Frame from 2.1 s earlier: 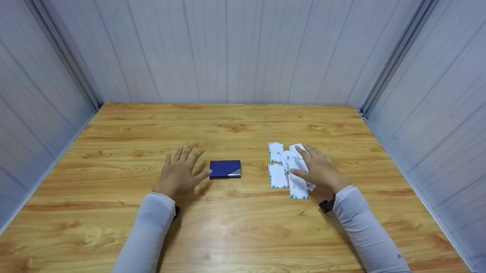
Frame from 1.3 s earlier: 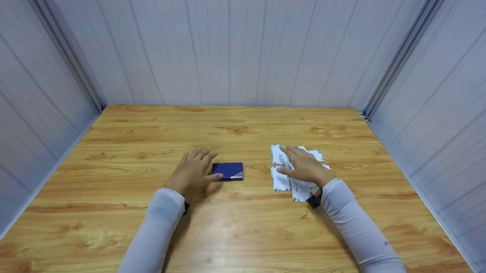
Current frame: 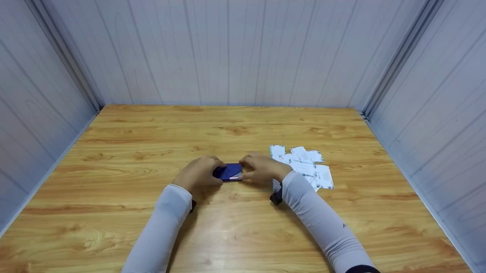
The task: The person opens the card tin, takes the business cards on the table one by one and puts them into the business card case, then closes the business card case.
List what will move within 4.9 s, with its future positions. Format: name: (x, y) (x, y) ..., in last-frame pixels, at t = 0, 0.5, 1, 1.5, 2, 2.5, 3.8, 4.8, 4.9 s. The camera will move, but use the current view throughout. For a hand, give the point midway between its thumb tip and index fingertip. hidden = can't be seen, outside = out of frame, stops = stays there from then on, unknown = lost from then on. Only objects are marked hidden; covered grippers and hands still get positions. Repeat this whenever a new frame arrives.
left hand: (222, 173) (222, 174) (222, 175) (223, 172) (218, 168) (214, 156) (215, 154) unknown

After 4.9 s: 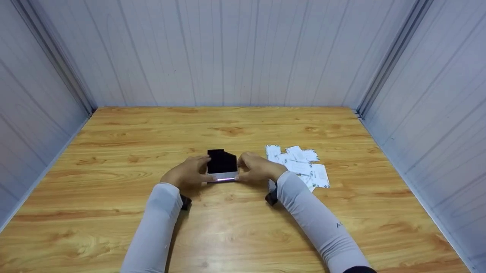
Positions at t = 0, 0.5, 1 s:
right hand: (235, 171) (234, 171) (238, 160)

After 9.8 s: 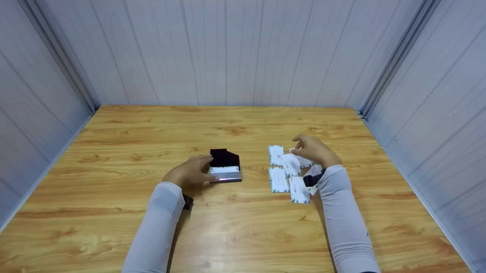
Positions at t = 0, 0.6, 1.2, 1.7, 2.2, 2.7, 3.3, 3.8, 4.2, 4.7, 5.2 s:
white floral business card: (301, 158) (298, 153) (298, 154) (300, 154) (298, 153) (295, 147) (285, 142) (268, 147) (250, 155) (230, 159) (224, 162)
right hand: (289, 145) (298, 154) (298, 156) (299, 156) (301, 147) (297, 140) (290, 138) (272, 140) (253, 148) (234, 151) (228, 153)

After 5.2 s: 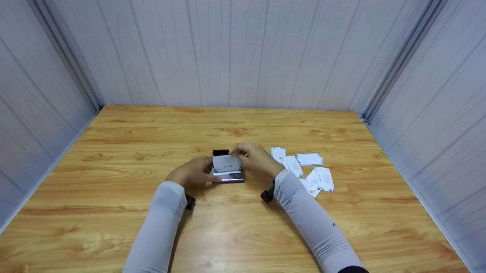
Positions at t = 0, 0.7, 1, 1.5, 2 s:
right hand: (231, 153) (231, 159) (230, 161) (230, 167) (230, 168)

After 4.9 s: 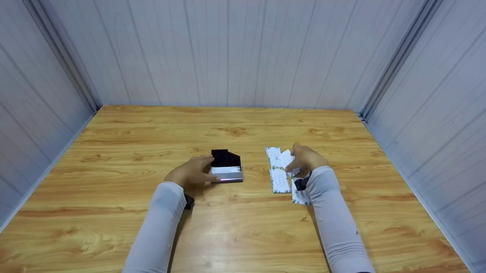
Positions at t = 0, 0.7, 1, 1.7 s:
white floral business card: (286, 159) (286, 157) (279, 156) (264, 155)
right hand: (285, 162) (286, 151) (280, 151) (269, 147)

